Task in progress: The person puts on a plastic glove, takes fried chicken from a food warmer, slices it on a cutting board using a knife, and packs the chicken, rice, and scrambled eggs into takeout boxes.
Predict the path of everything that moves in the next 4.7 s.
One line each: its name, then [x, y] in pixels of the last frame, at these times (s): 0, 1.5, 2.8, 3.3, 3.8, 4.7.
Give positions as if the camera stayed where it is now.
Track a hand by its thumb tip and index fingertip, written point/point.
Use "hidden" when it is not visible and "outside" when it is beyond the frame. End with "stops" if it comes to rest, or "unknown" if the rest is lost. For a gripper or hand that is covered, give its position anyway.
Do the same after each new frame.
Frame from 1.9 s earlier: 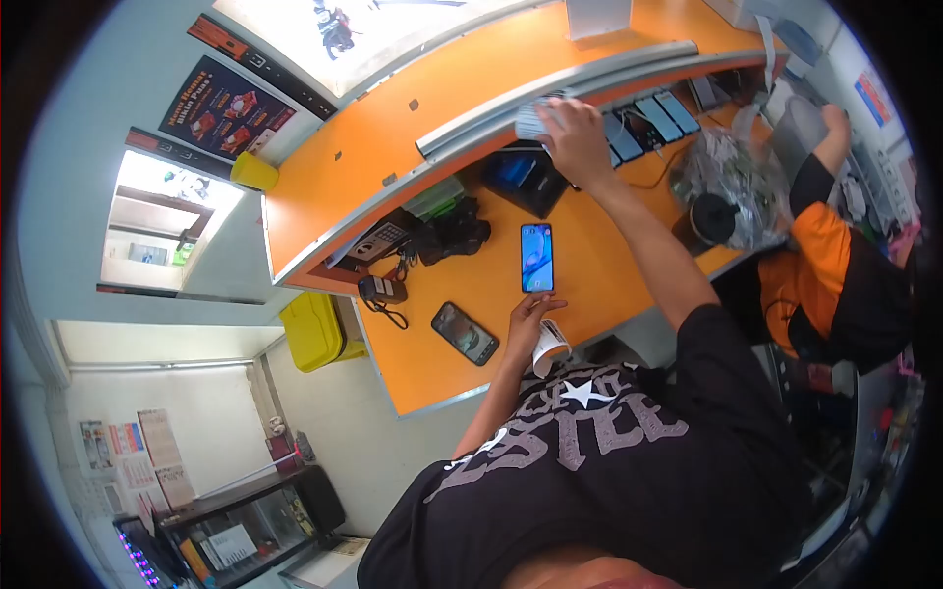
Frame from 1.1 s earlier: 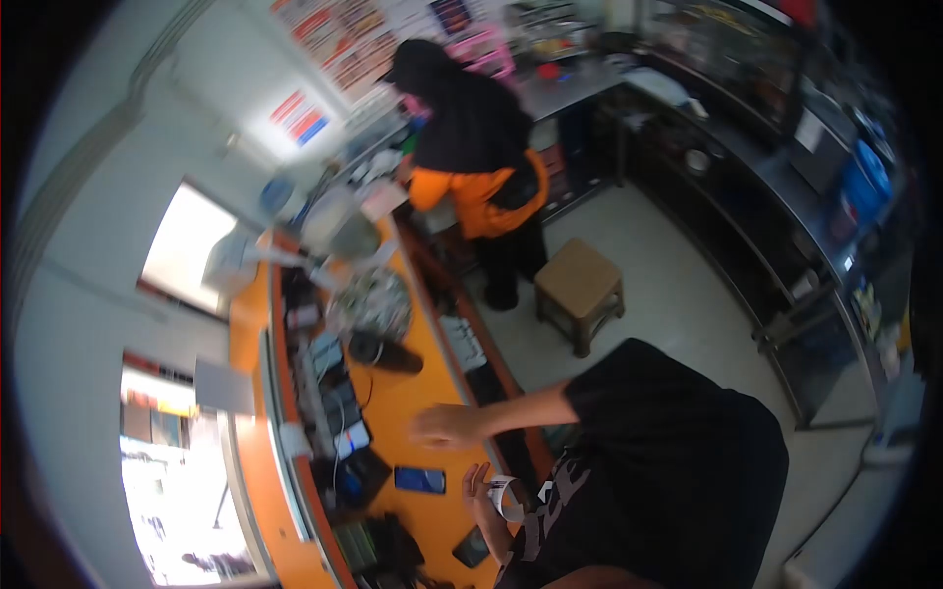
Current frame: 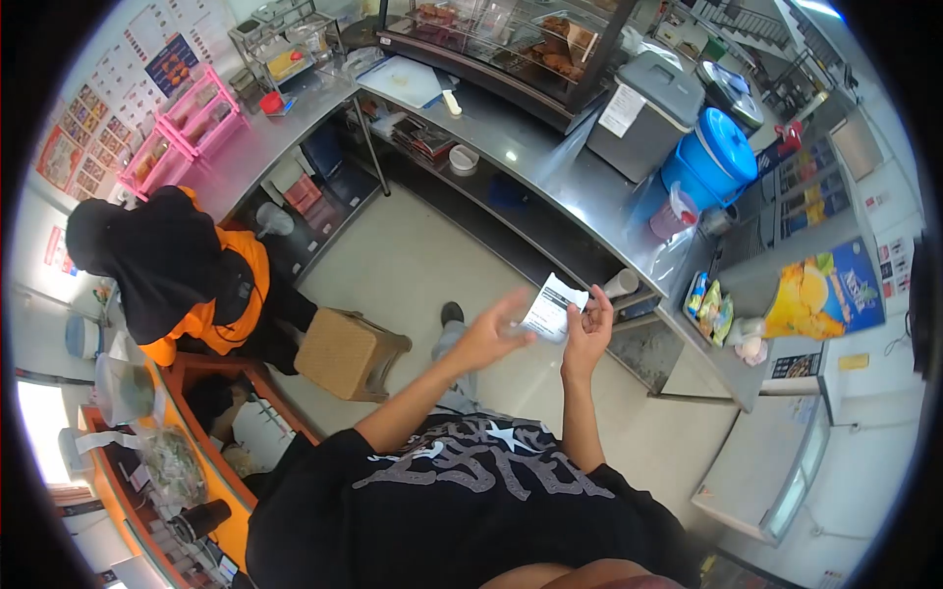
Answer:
white paper order receipt: [554, 309] outside outside outside outside outside
left hand: [533, 336]/[523, 291] outside outside outside outside outside
right hand: [573, 307]/[594, 288] outside outside outside outside outside

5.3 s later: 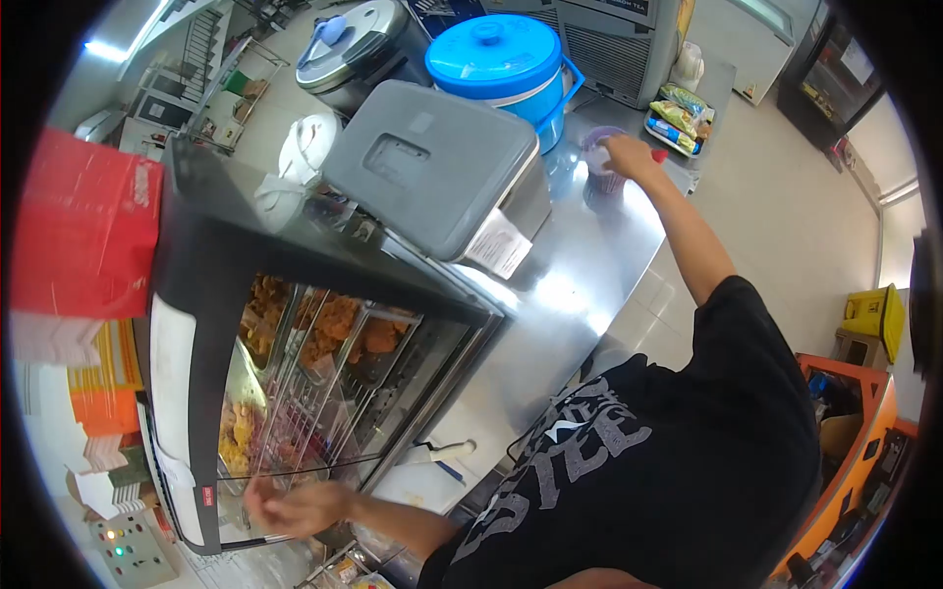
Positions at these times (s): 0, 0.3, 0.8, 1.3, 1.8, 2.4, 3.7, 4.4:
clear plastic glove: [598, 149] [597, 110] [605, 152] [710, 144] [658, 163] [609, 205] [507, 385] [447, 387]
left hand: [263, 502]/[250, 487] [534, 239]/[543, 226] [579, 179]/[575, 193] [625, 154]/[618, 143] [652, 177]/[647, 166] [632, 241]/[633, 230] [485, 398]/[470, 378] [486, 452]/[483, 448]
right hand: [605, 156]/[603, 149] [608, 106]/[604, 105] [649, 124]/[639, 132] [754, 149]/[740, 143] [684, 168]/[674, 167] [634, 195]/[621, 174] [508, 372]/[488, 359] [489, 371]/[474, 345]

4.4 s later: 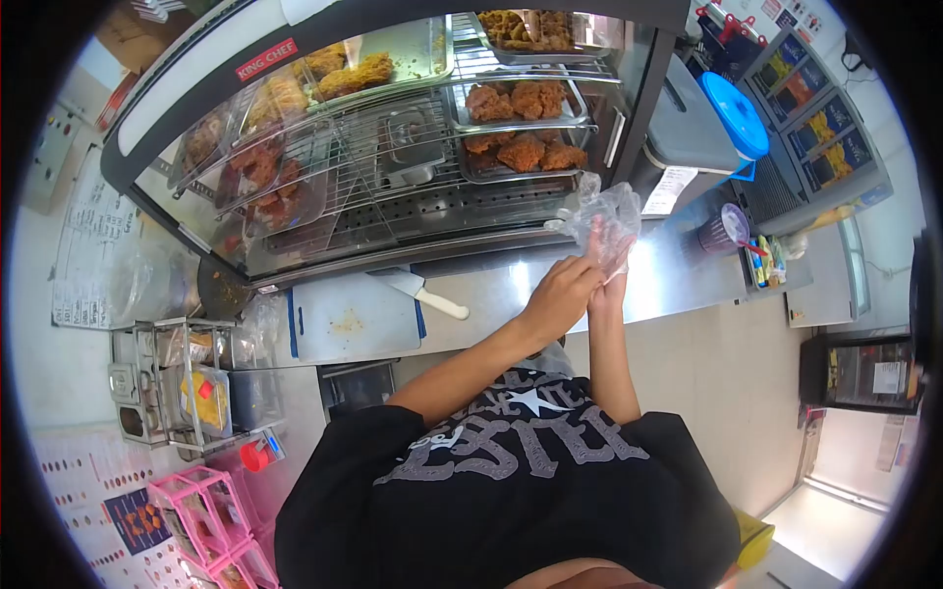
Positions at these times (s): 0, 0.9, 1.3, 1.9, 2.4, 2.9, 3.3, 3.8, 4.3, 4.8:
sliding glass warmer door: [530, 125] [530, 125] [501, 113] [483, 118] [310, 170] [287, 186] [287, 186] [287, 186] [287, 186] [292, 175]
breaded fried chicken fillet: [354, 77] [354, 77] [354, 77] [354, 77] [354, 77] [349, 79] [365, 65] [389, 51] [379, 285] [325, 311]
left hand: [599, 287]/[601, 281] [570, 306]/[575, 287] [457, 287]/[456, 270] [344, 285]/[347, 273] [360, 294]/[365, 284] [358, 295]/[362, 285] [338, 296]/[341, 286] [339, 308]/[342, 298] [310, 321]/[315, 317] [299, 330]/[305, 325]
right hand: [635, 238]/[615, 220] [612, 153]/[634, 135] [606, 137]/[619, 133] [600, 127]/[607, 132] [384, 159]/[386, 158] [354, 72]/[362, 42] [369, 64]/[379, 33] [383, 35]/[417, 3] [367, 293]/[383, 282] [323, 186]/[329, 170]

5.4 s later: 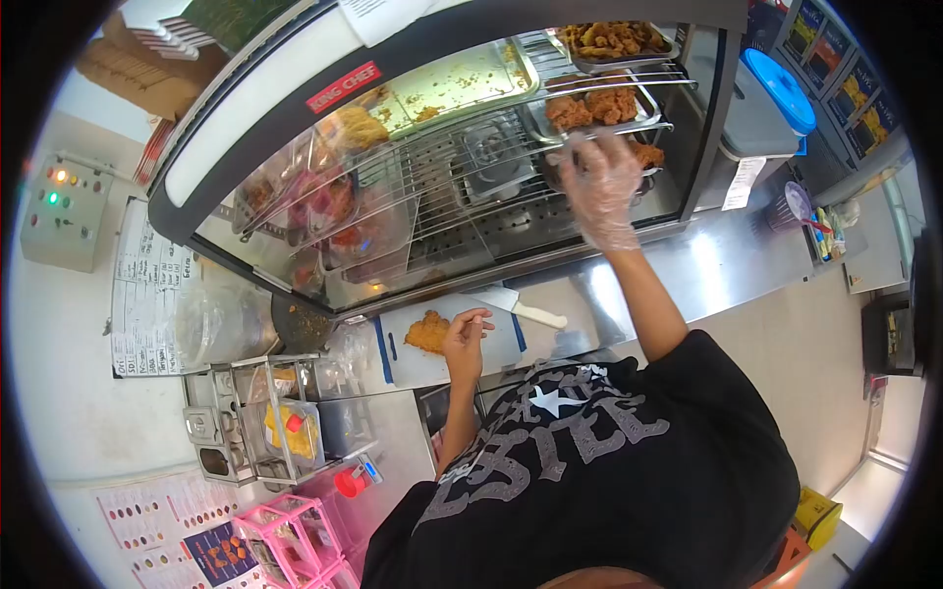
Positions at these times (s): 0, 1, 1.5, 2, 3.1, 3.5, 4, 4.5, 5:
sliding glass warmer door: [479, 169] [521, 182] stops
white-handled kitchen knife: [519, 306] [519, 306] [516, 296] [441, 347] [454, 318] [504, 355] [477, 336] [483, 328] [500, 338]
left hand: [480, 317]/[485, 312] [485, 346]/[487, 340] [391, 352]/[389, 347] [379, 389]/[380, 387] [397, 387]/[400, 382] [444, 368]/[443, 354] [477, 372]/[477, 364] [505, 360]/[505, 360] [522, 382]/[515, 378]
right hand: [569, 161]/[578, 134] [675, 153]/[722, 140] [519, 316]/[525, 299] [460, 359]/[458, 328] [477, 335]/[473, 306] [506, 404]/[521, 387] [495, 394]/[509, 384] [499, 381]/[505, 383] [511, 401]/[520, 407]

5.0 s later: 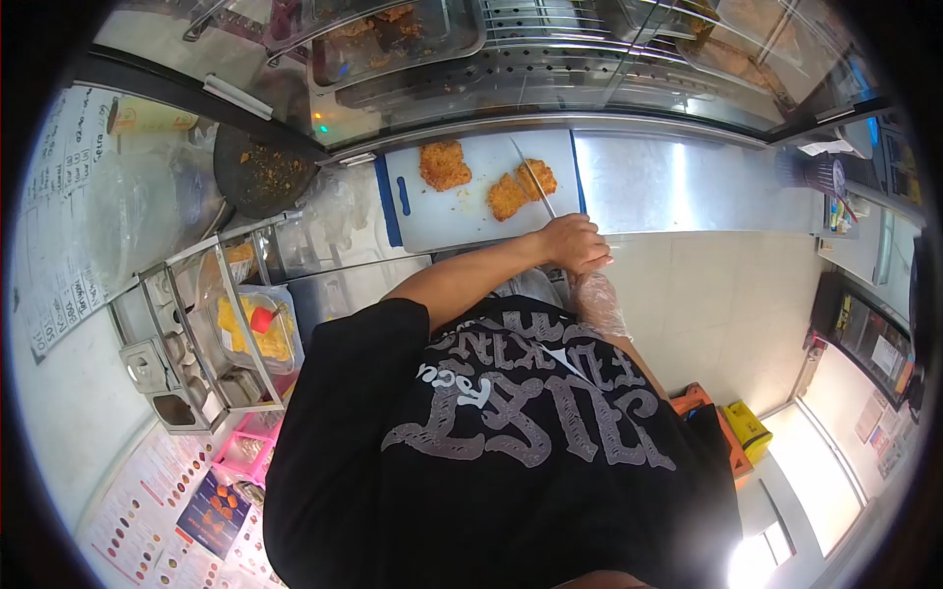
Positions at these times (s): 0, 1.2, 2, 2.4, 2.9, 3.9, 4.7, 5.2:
white-handled kitchen knife: [542, 194] [547, 180] [547, 177] [527, 205] [509, 189] [496, 193] [569, 159] [579, 165]
left hand: [607, 263]/[592, 254] [599, 239]/[589, 237] [604, 243]/[592, 239] [594, 273]/[577, 270] [572, 244]/[561, 242] [561, 242]/[556, 238] [493, 199]/[498, 200] [735, 176]/[735, 170]
right hand: [567, 277]/[575, 285] [564, 255]/[571, 260] [568, 255]/[574, 259] [571, 293]/[577, 295] [543, 271]/[547, 269] [524, 272]/[536, 264] [584, 167]/[569, 148] unknown

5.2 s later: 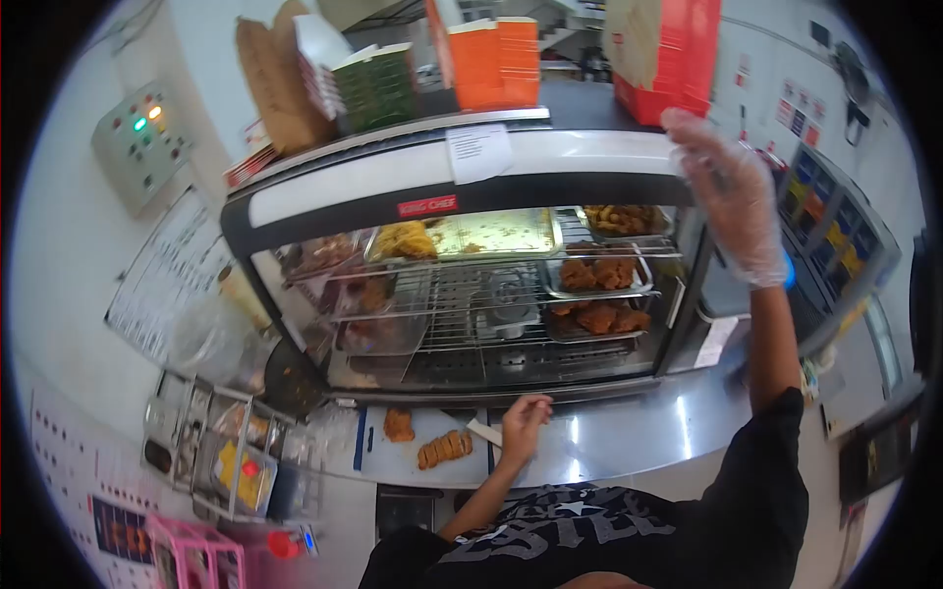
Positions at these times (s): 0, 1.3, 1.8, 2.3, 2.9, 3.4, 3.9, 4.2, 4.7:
stack of dark blue takeout boxes: hidden hidden hidden hidden hidden hidden [357, 514] [356, 514] [390, 535]
left hand: [542, 404]/[547, 401] outside [689, 535]/[687, 529] [690, 585]/[687, 581] outside outside outside outside outside
right hand: [686, 159]/[675, 122] [536, 539]/[533, 538] [568, 550]/[565, 543] [589, 561]/[580, 558] [450, 547]/[438, 543] [420, 560]/[407, 554] [348, 508]/[328, 498] [355, 509]/[339, 498] [409, 534]/[405, 532]

